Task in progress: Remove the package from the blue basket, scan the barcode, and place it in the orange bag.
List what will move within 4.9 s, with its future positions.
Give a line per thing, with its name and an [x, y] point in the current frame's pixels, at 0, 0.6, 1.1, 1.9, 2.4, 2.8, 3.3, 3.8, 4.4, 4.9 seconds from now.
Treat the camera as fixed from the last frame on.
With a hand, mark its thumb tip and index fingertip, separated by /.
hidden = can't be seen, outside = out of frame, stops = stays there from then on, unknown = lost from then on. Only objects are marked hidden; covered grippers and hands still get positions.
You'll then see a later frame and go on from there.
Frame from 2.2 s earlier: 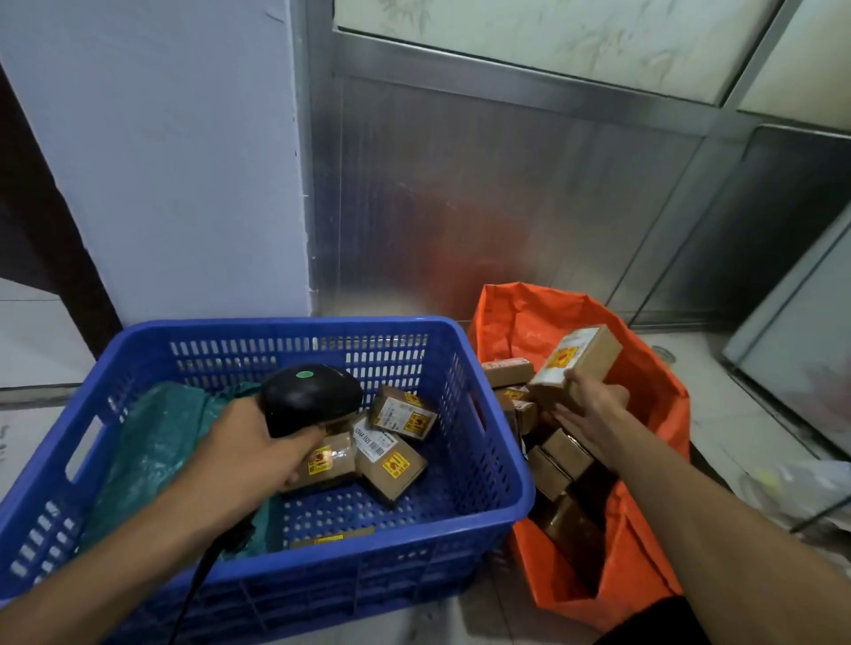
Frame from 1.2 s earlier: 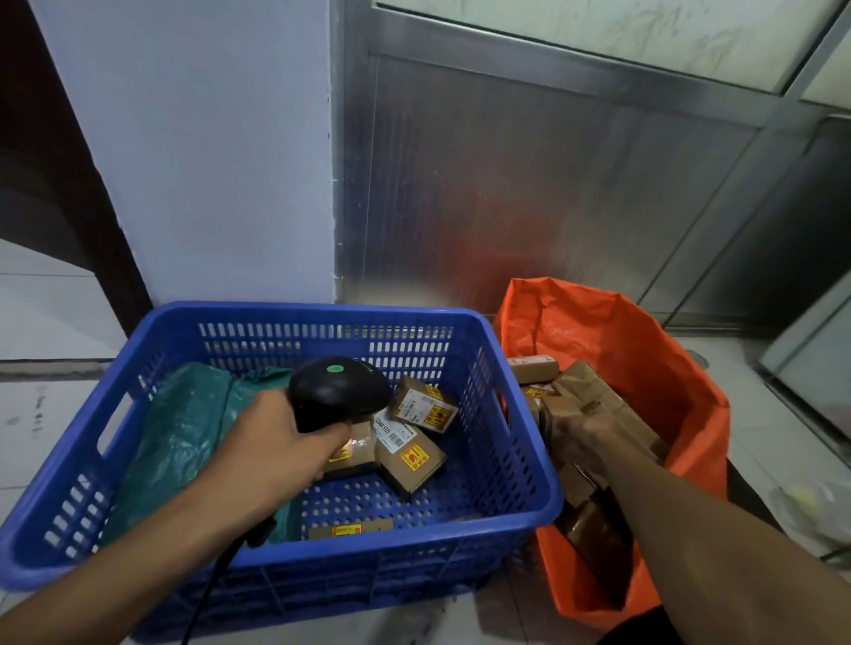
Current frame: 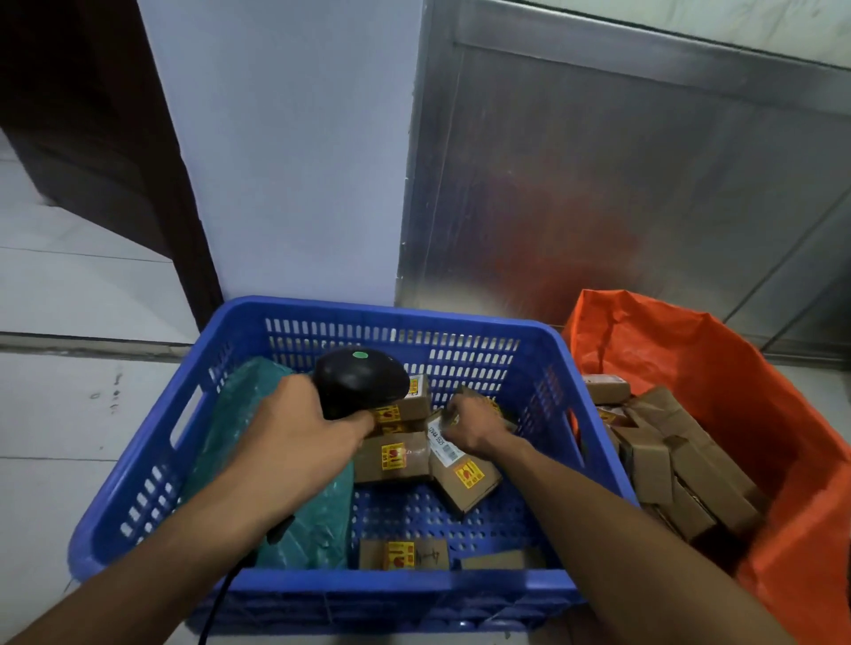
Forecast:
black barcode scanner: [360, 378] [334, 355] [342, 333] [352, 332] [376, 365] [393, 378] [390, 377] [384, 379] [384, 382] [388, 387]
cardboard box with white label and yellow stickers: [411, 396] [411, 396] [408, 408] [450, 348] [479, 358] [475, 364] [467, 364] [461, 362] [480, 342] [632, 367]
left hand: [375, 416]/[359, 427] [348, 383]/[331, 402] [351, 364]/[338, 384] [360, 368]/[350, 377] [383, 407]/[376, 405] [404, 420]/[402, 410] [402, 415]/[401, 410] [396, 415]/[395, 417] [392, 424]/[392, 433] [397, 433]/[395, 440]
right hand: [445, 429]/[446, 421] [420, 390]/[427, 401] [411, 407]/[431, 389] [460, 384]/[477, 332] [499, 407]/[525, 333] [486, 428]/[518, 348] [480, 429]/[512, 349] [477, 431]/[509, 348] [507, 401]/[546, 350] [658, 388]/[685, 392]

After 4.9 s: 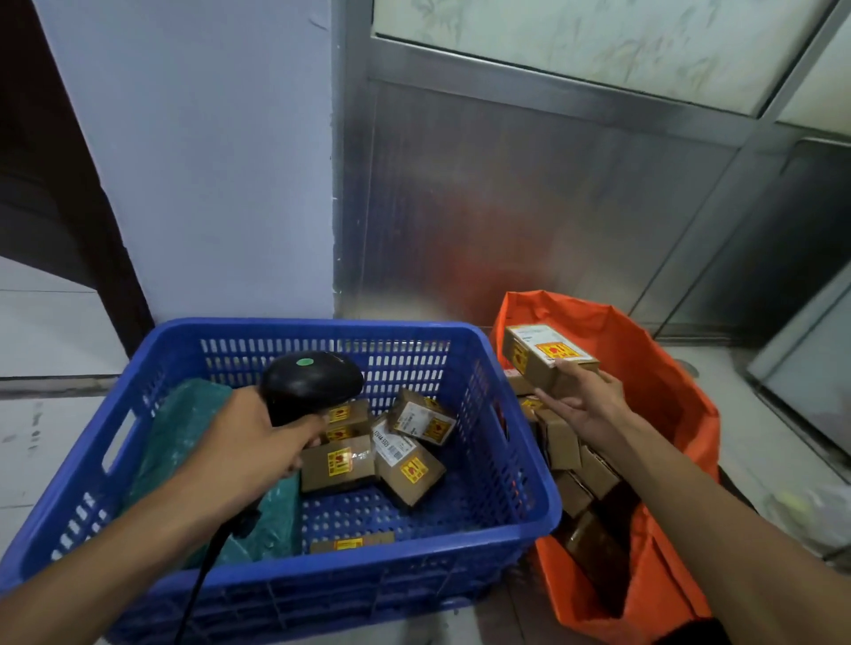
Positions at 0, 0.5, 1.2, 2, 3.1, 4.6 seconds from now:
black barcode scanner: [310, 382] [319, 391] [315, 392] [323, 380] [313, 356] [338, 408]
cardboard box with white label and yellow stickers: [548, 356] [512, 364] stops
cardboard box with yellow sticker and handwriting: [352, 543] [352, 543] [352, 543] [350, 552] [357, 467] [425, 378]
left hand: [320, 421]/[318, 426] [330, 427]/[322, 446] [320, 422]/[315, 441] [332, 404]/[319, 427] [324, 382]/[314, 400] [341, 439]/[329, 436]
right hand: [549, 367]/[575, 369] [569, 403]/[565, 396] [431, 420]/[428, 425] [380, 563]/[345, 513] [365, 485]/[373, 462] [430, 394]/[442, 384]

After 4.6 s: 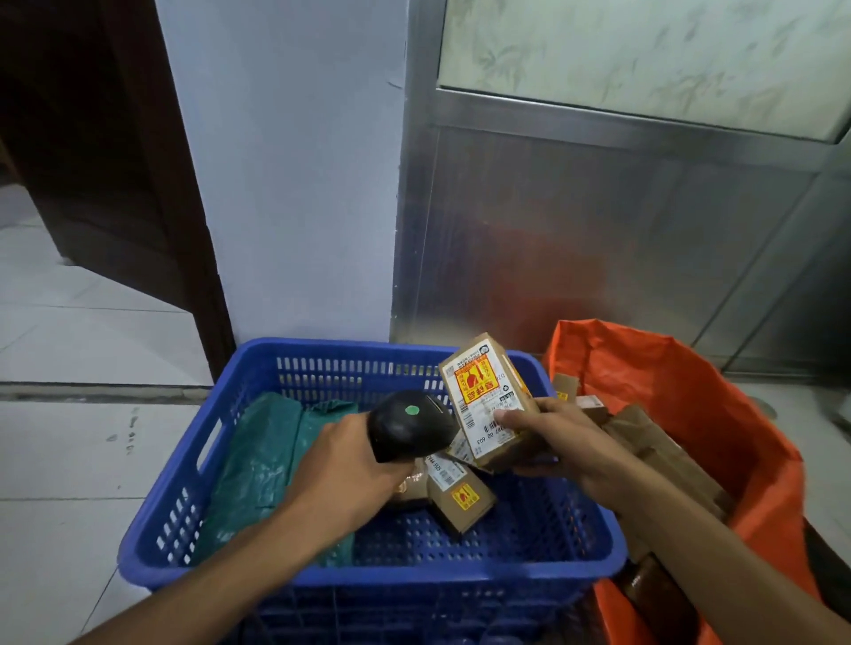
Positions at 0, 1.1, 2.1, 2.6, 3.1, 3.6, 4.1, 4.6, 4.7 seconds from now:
black barcode scanner: [411, 424] [400, 454] [400, 454] [404, 452] [408, 447] [411, 446] [408, 443] [394, 432] [395, 431]
cardboard box with yellow sticker and handwriting: [489, 402] [461, 430] [463, 431] [479, 416] [582, 378] [701, 432] [652, 446] [634, 434] [631, 431]
left hand: [414, 453]/[402, 450] [399, 484]/[373, 496] [396, 488]/[379, 497] [402, 485]/[388, 494] [407, 477]/[396, 488] [412, 477]/[397, 492] [407, 477]/[396, 484] [391, 463]/[382, 478] [391, 463]/[382, 476]
right hand: [493, 417]/[503, 408] [466, 443]/[478, 430] [467, 443]/[479, 431] [481, 428]/[495, 422] [578, 388]/[582, 390] [673, 445]/[703, 449] [645, 459]/[676, 466] [627, 438]/[643, 427] [617, 431]/[625, 422]

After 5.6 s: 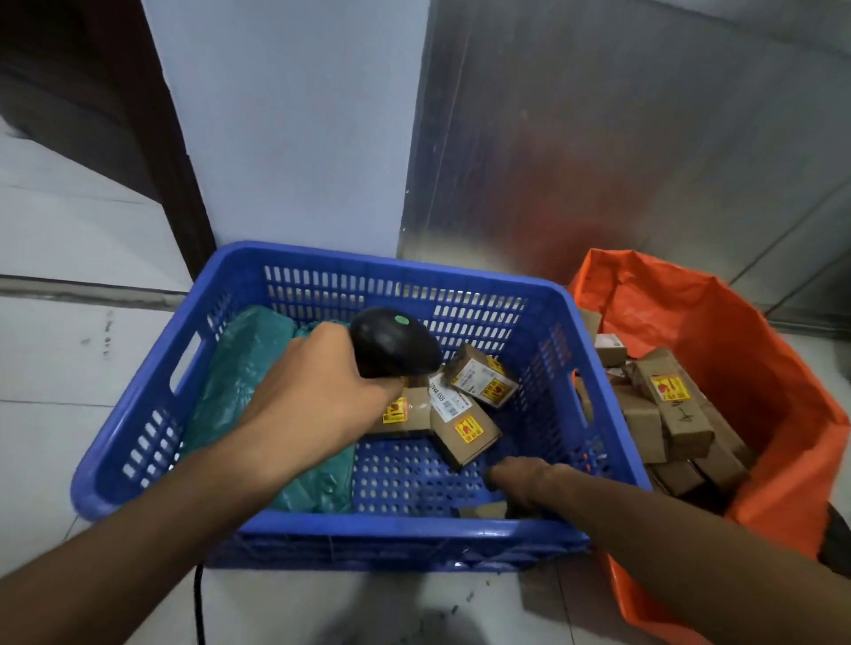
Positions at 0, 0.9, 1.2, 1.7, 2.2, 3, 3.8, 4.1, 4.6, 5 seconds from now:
black barcode scanner: [394, 343] [390, 349] [395, 348] [391, 352] [401, 352] [405, 354] [432, 377] stops
long cardboard box with label and yellow sticker: [489, 509] [497, 517] [492, 500] [470, 441] [477, 364] [551, 292] [527, 332] [511, 331] stops
left hand: [393, 379]/[375, 389] [392, 385]/[368, 394] [395, 385]/[370, 396] [397, 393]/[369, 402] [397, 390]/[371, 395] [406, 393]/[388, 398] [426, 417]/[414, 422] [429, 417]/[411, 423] [430, 423]/[409, 431] [429, 426]/[415, 428]
right hand: [508, 506]/[494, 481] [500, 516]/[476, 489] [498, 508]/[488, 480] [479, 455]/[473, 437] [481, 379]/[479, 365] [544, 305]/[550, 293] [520, 367]/[513, 341] [503, 363]/[498, 333] [502, 366]/[497, 336] [505, 367]/[497, 342]

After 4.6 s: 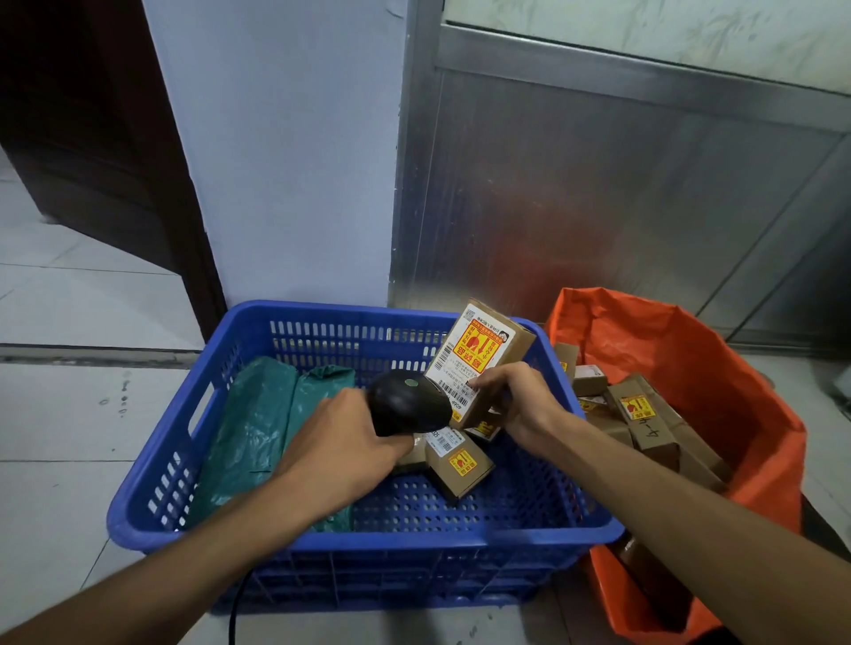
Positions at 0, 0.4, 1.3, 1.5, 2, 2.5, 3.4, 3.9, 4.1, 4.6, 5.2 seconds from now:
black barcode scanner: [408, 403] [408, 402] [408, 407] [410, 411] [418, 419] [420, 420] [406, 400] [383, 377] [369, 371] [369, 365] [386, 372]
long cardboard box with label and yellow sticker: [479, 363] [478, 365] [609, 340] [669, 356] [717, 406] [695, 421] [702, 449] stops
taped cardboard box with yellow stickers: [411, 453] [411, 453] [411, 453] [411, 453] [411, 453] [411, 453] [411, 453] [411, 453] [411, 453] [387, 446] [411, 425]
left hand: [408, 435]/[391, 441] [408, 437]/[396, 439] [408, 438]/[391, 453] [411, 439]/[392, 455] [424, 450]/[401, 461] [421, 452]/[406, 463] [406, 430]/[391, 438] [384, 400]/[372, 413] [375, 395]/[356, 413] [382, 387]/[363, 402] [386, 399]/[370, 408]
right hand: [472, 390]/[468, 366] [475, 391]/[469, 371] [594, 344]/[600, 345] [646, 355]/[666, 367] [681, 420]/[716, 429] [686, 443]/[708, 443] [515, 410]/[510, 385] [432, 466]/[417, 438] [422, 466]/[407, 430] [414, 470]/[395, 427] [418, 452]/[417, 410]

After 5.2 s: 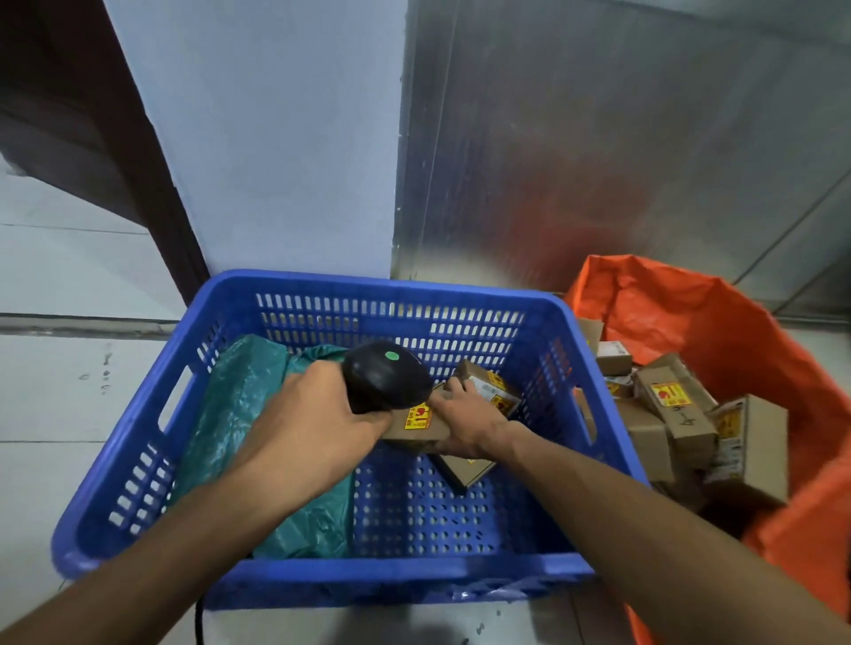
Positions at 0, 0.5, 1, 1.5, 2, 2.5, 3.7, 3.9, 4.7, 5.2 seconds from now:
black barcode scanner: [386, 375] [380, 377] [390, 385] [399, 386] [401, 388] [402, 387] [396, 392] [397, 393] [398, 391] [414, 398]
taped cardboard box with yellow stickers: [416, 420] [461, 397] [498, 394] [492, 375] [488, 375] [483, 380] [480, 387] [486, 386] [552, 357] [739, 378]
left hand: [385, 409]/[365, 423] [383, 415]/[362, 428] [398, 425]/[376, 436] [412, 421]/[384, 435] [428, 421]/[392, 446] [426, 420]/[392, 443] [424, 425]/[392, 446] [411, 424]/[390, 447] [413, 424]/[394, 452] [429, 427]/[407, 450]
right hand: [424, 449]/[423, 399] [466, 396]/[481, 385] [525, 373]/[513, 392] [529, 355]/[509, 381] [521, 355]/[506, 380] [517, 359]/[496, 380] [516, 363]/[497, 385] [515, 365]/[499, 389] [563, 338]/[549, 370] [744, 356]/[729, 373]

